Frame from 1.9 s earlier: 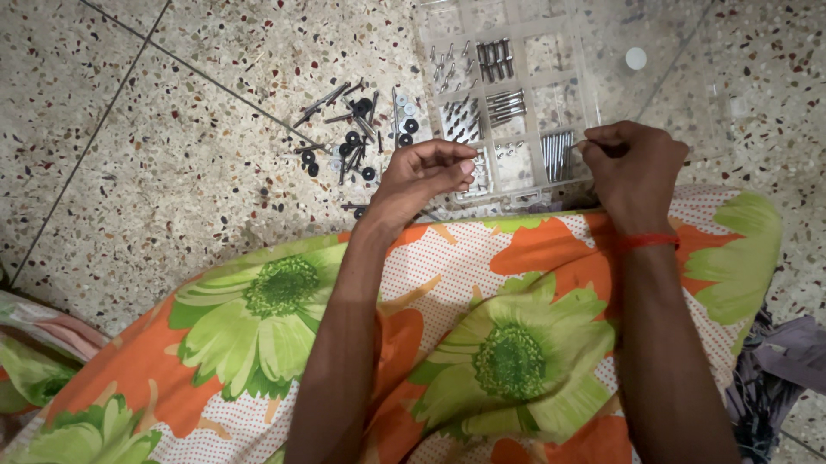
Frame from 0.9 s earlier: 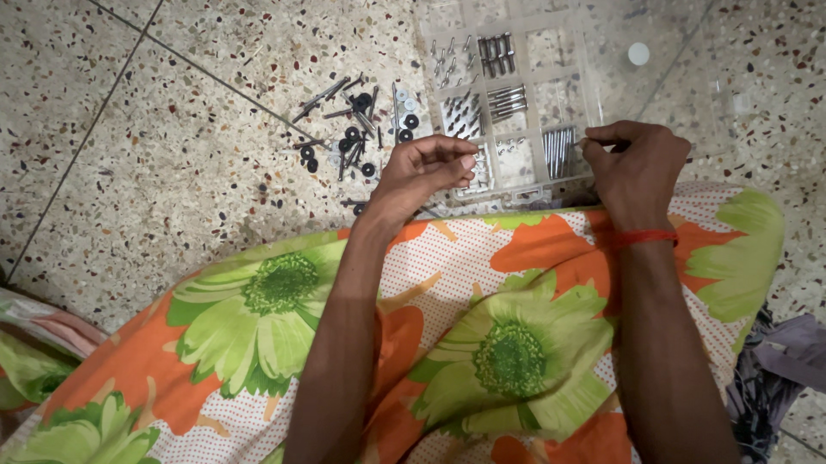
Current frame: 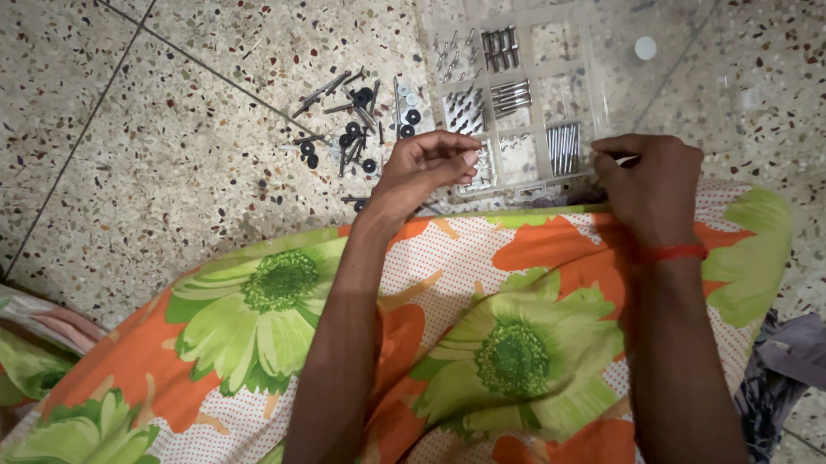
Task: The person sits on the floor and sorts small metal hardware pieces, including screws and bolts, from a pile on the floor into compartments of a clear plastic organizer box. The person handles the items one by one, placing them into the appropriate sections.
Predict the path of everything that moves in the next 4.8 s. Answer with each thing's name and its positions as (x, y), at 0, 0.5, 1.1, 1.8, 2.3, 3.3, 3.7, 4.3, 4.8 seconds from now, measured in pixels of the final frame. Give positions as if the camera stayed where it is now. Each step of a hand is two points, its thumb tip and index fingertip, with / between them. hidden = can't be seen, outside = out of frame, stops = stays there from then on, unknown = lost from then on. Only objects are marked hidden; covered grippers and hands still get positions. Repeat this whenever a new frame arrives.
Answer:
long silver nail: (396, 107) (396, 107) (396, 107) (391, 127) (485, 140) (561, 121) (555, 129) (553, 138) (571, 138)
left hand: (470, 164)/(477, 146) (384, 110)/(387, 110) (395, 130)/(386, 126) (399, 133)/(397, 126) (467, 170)/(471, 163) (366, 132)/(365, 122) (370, 126)/(351, 133) (288, 104)/(305, 114) (292, 101)/(309, 113)
right hand: (601, 154)/(600, 143) (518, 160)/(518, 144) (450, 199)/(448, 189) (451, 196)/(448, 187) (503, 141)/(500, 135) (587, 108)/(601, 96) (571, 114)/(579, 102) (571, 119)/(575, 107) (591, 120)/(602, 117)

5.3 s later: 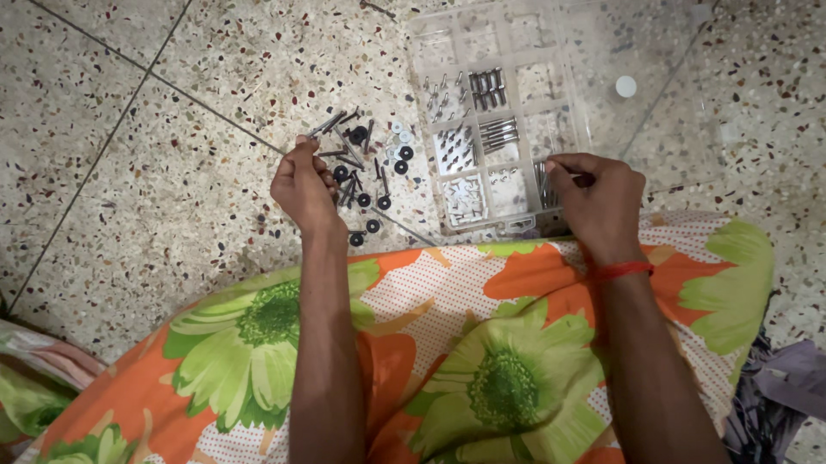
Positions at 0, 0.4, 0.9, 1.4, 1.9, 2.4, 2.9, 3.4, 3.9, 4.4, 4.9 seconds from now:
long silver nail: (325, 125) (325, 125) (325, 125) (329, 130) (329, 132) (496, 173) (539, 164) (556, 162) (543, 175) hidden hidden
long silver nail: (352, 148) (352, 148) (352, 148) (352, 148) (352, 148) (352, 148) (352, 148) (352, 148) (349, 149) (350, 151) (375, 150)
left hand: (302, 138)/(319, 149) (302, 136)/(319, 148) (297, 139)/(302, 134) (324, 139)/(317, 130) (317, 135)/(317, 133) (486, 182)/(483, 176) (458, 163)/(459, 153) (366, 148)/(348, 143) (353, 146)/(340, 149) (353, 151)/(341, 159) (385, 157)/(382, 156)
right hand: (554, 168)/(555, 158) (568, 164)/(570, 156) (576, 167)/(572, 152) (523, 183)/(515, 169) (525, 181)/(517, 166) (512, 176)/(511, 165) (559, 151)/(569, 135) (551, 164)/(559, 154) (548, 165)/(549, 154) (568, 153)/(570, 143) (561, 154)/(561, 144)

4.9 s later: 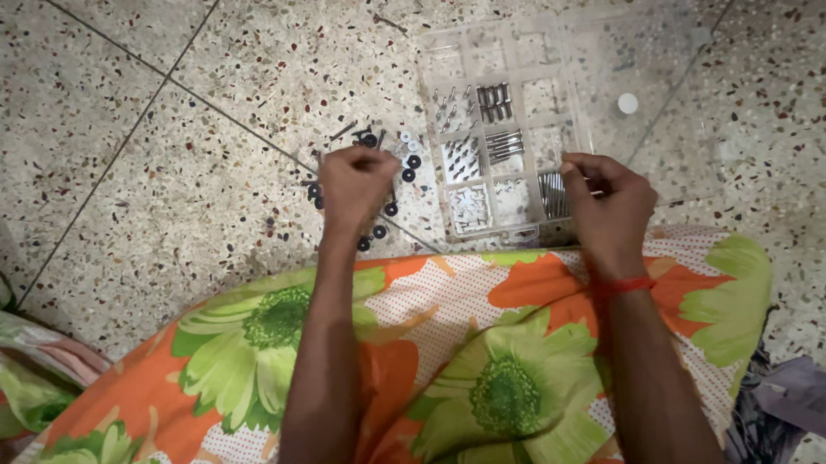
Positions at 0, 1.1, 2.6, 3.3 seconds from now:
long silver nail: (383, 161) (566, 165) hidden hidden
left hand: (392, 167)/(389, 166) (442, 157)/(448, 145) (307, 232)/(305, 219) (348, 252)/(344, 232)
right hand: (568, 169)/(568, 159) (563, 168)/(577, 155) (500, 206)/(497, 195) (410, 306)/(404, 295)

